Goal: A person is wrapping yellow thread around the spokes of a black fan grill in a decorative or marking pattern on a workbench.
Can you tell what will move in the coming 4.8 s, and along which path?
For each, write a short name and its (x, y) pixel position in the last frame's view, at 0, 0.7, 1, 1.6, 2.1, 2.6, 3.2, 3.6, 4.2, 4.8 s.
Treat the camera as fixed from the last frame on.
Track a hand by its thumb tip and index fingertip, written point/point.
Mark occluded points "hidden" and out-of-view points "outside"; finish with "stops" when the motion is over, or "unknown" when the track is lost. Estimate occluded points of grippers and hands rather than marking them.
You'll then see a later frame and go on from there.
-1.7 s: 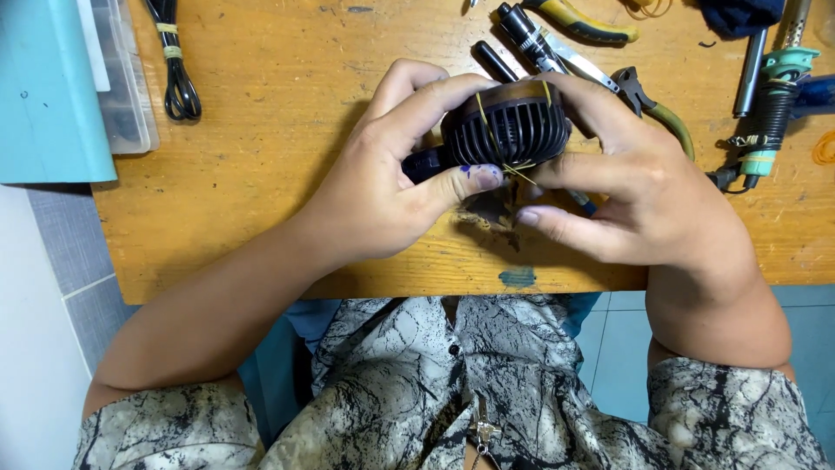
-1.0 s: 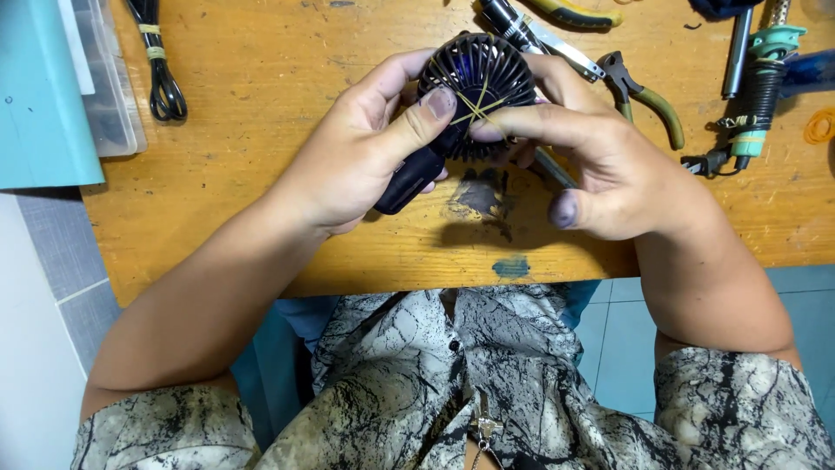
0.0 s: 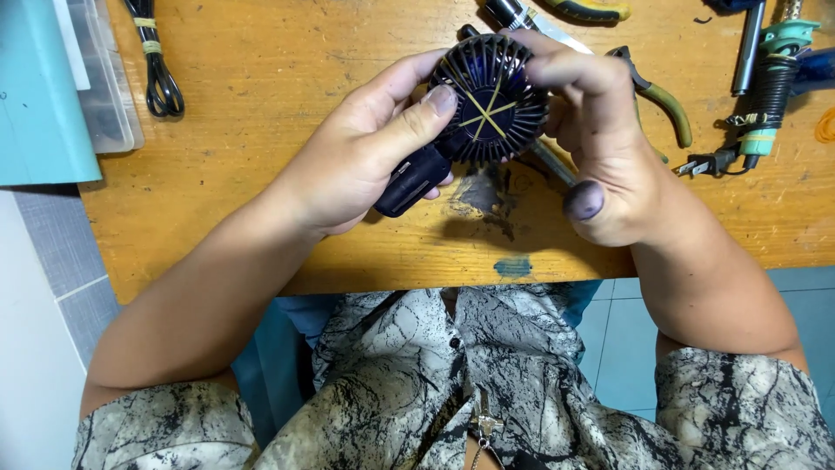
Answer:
dark handheld mini fan: (483, 102) (474, 97) (474, 109) (428, 74) (406, 89) (414, 98) (432, 107) (424, 97) (409, 101) (425, 125)
yellow rubber band: (491, 119) (493, 131) (478, 137) hidden hidden hidden hidden hidden hidden hidden
left hand: (447, 97)/(474, 63) (426, 66)/(474, 85) (433, 92)/(494, 136) (366, 41)/(470, 75) (335, 54)/(454, 93) (347, 59)/(458, 99) (377, 55)/(471, 137) (358, 56)/(469, 120) (345, 72)/(443, 89) (368, 92)/(444, 102)
right hand: (584, 201)/(539, 75) (508, 147)/(520, 112) (501, 149)/(508, 139) (799, 190)/(805, 157) unknown

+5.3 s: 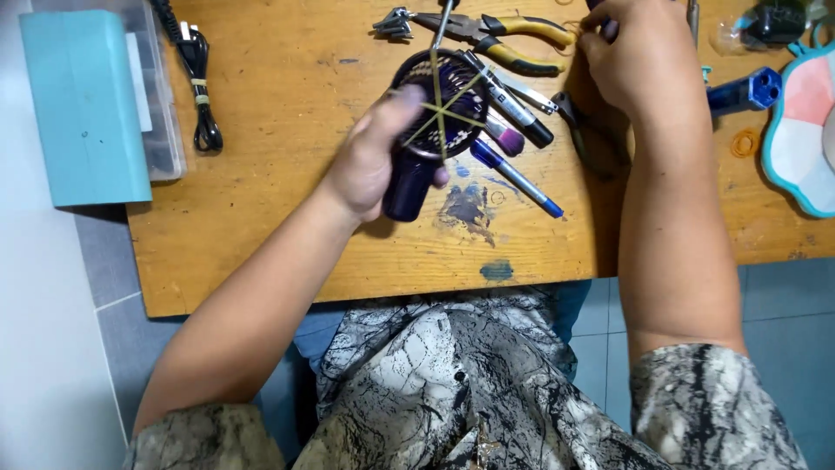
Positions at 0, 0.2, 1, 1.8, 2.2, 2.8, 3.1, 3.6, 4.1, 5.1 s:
dark handheld mini fan: (437, 107) (444, 90) (442, 114) (441, 122) (433, 111) (439, 130) (444, 138) (444, 140) (460, 161) (464, 130)
yellow rubber band: hidden hidden hidden hidden (506, 73) (493, 78) (486, 84) (530, 91) (542, 106) (495, 113)
left hand: (414, 94)/(446, 101) (434, 91)/(453, 93) (421, 105)/(458, 126) (423, 116)/(457, 125) (430, 121)/(438, 109) (419, 136)/(456, 134) (425, 136)/(452, 143) (418, 124)/(465, 146) (434, 175)/(472, 151) (448, 167)/(450, 74)
right hand: (593, 28)/(590, 20) (593, 31)/(592, 33) (584, 18)/outside unknown

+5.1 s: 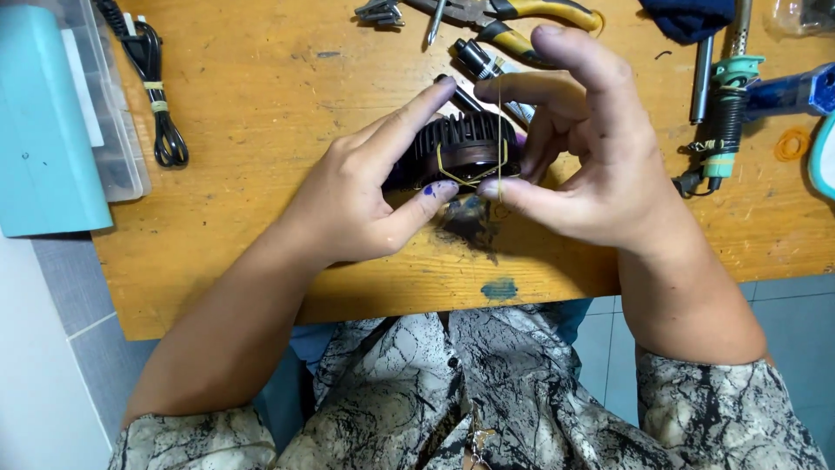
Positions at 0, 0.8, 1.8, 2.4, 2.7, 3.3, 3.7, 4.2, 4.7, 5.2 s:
dark handheld mini fan: (463, 150) (476, 160) (469, 144) (460, 140) (458, 140) (460, 146) (471, 169) (472, 174) (473, 173) (471, 167)
yellow rubber band: (500, 137) (494, 151) (467, 138) (455, 128) (455, 126) (462, 134) (486, 165) (487, 175) (488, 181) (489, 193)
left hand: (445, 191)/(445, 84) (464, 197)/(478, 107) (449, 176)/(453, 92) (442, 164)/(437, 76) (443, 165)/(437, 75) (448, 167)/(444, 82) (451, 194)/(474, 116) (449, 206)/(474, 115) (450, 208)/(479, 129) (452, 198)/(459, 124)
right hand: (486, 191)/(544, 43) (486, 185)/(493, 46) (468, 185)/(466, 74) (462, 181)/(469, 62) (466, 177)/(466, 66) (468, 193)/(465, 65) (483, 218)/(491, 62) (485, 224)/(494, 62) (479, 228)/(479, 68) (475, 228)/(482, 76)

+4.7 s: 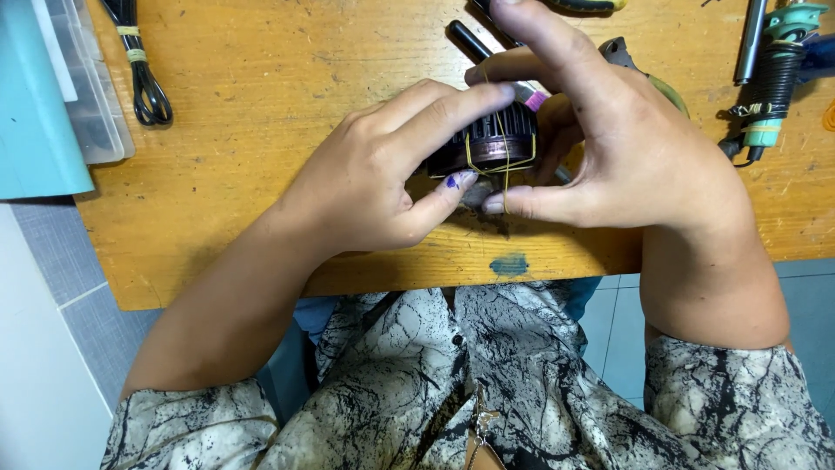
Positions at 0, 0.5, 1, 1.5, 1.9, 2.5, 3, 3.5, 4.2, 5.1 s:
dark handheld mini fan: (488, 138) (486, 131) (489, 135) (486, 133) (485, 133) (488, 127) (475, 102) (428, 54) (430, 63) (401, 52)
yellow rubber band: (505, 148) (505, 162) (507, 162) (503, 166) (499, 167) (490, 149) (469, 95) (459, 84) (454, 95) (437, 91)
left hand: (461, 179)/(497, 86) (463, 167)/(474, 79) (458, 169)/(481, 87) (466, 173)/(493, 79) (466, 171)/(489, 78) (468, 164)/(480, 70) (458, 132)/(450, 40) (403, 69)/outside (408, 72)/(401, 9) (388, 42)/(414, 57)
right hand: (492, 201)/(501, 8) (487, 201)/(504, 19) (487, 211)/(510, 44) (480, 205)/(496, 32) (481, 210)/(500, 26) (487, 189)/(512, 6) (495, 138)/(478, 14) (495, 107)/(513, 20) (482, 117)/(508, 0) (487, 112)/(489, 80)

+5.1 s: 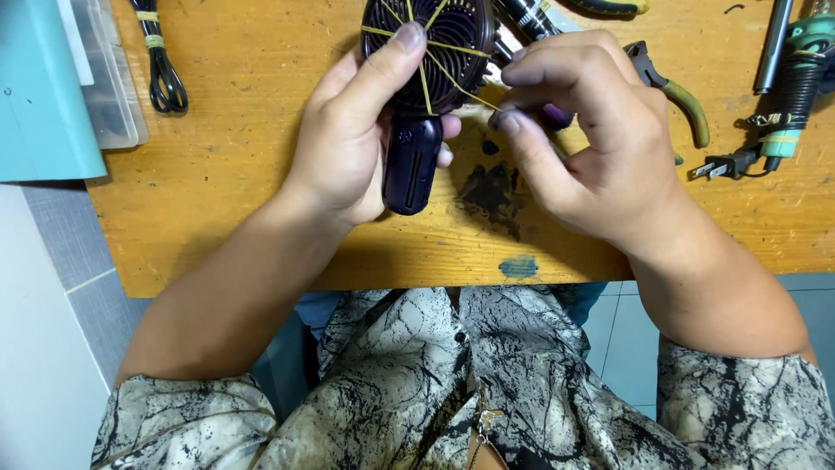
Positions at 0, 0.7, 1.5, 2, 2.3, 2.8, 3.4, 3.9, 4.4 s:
dark handheld mini fan: (428, 47) (448, 61) (450, 70) (454, 71) (455, 74) (451, 70) (468, 81) (469, 87) (463, 82)
yellow rubber band: (462, 87) (462, 91) (456, 90) (452, 91) (452, 96) (454, 99) (491, 121) (493, 130) (488, 123)
left hand: (418, 36)/(439, 53) (420, 43)/(453, 63) (422, 47)/(462, 73) (424, 50)/(465, 77) (425, 51)/(468, 80) (426, 51)/(459, 64) (397, 82)/outside (429, 107)/outside (420, 96)/outside
right hand: (512, 111)/(516, 78) (495, 110)/(524, 93) (489, 119)/(522, 102) (490, 124)/(526, 106) (490, 128)/(527, 109) (495, 119)/(532, 99) (503, 102)/(536, 92) stops

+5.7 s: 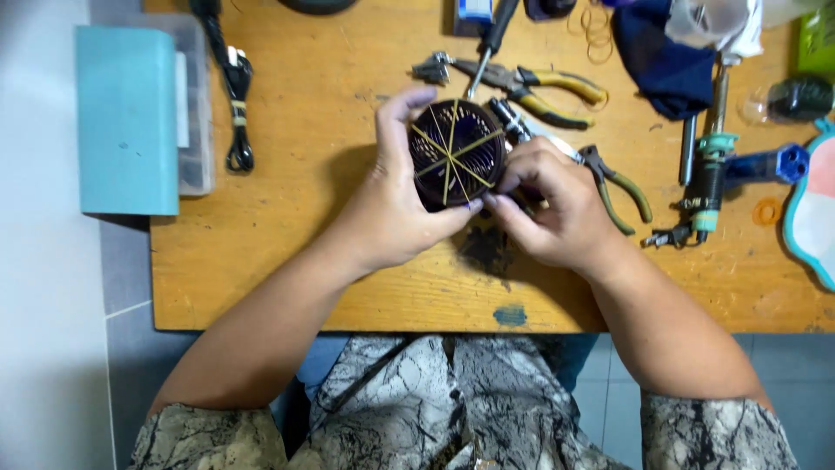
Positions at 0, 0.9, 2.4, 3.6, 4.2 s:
dark handheld mini fan: (455, 154) (479, 144) (468, 118) (514, 182) (488, 147)
yellow rubber band: (461, 185) (473, 183) (502, 179) (526, 215) (476, 168)
left hand: (478, 206)/(427, 92) (476, 200)/(464, 119) (472, 180)/(454, 106) (467, 208)/(490, 165) (482, 207)/(461, 138)
right hand: (493, 193)/(508, 186) (502, 187)/(528, 180) (532, 202)/(558, 221) (523, 191)/(524, 193) (513, 167)/(511, 182)

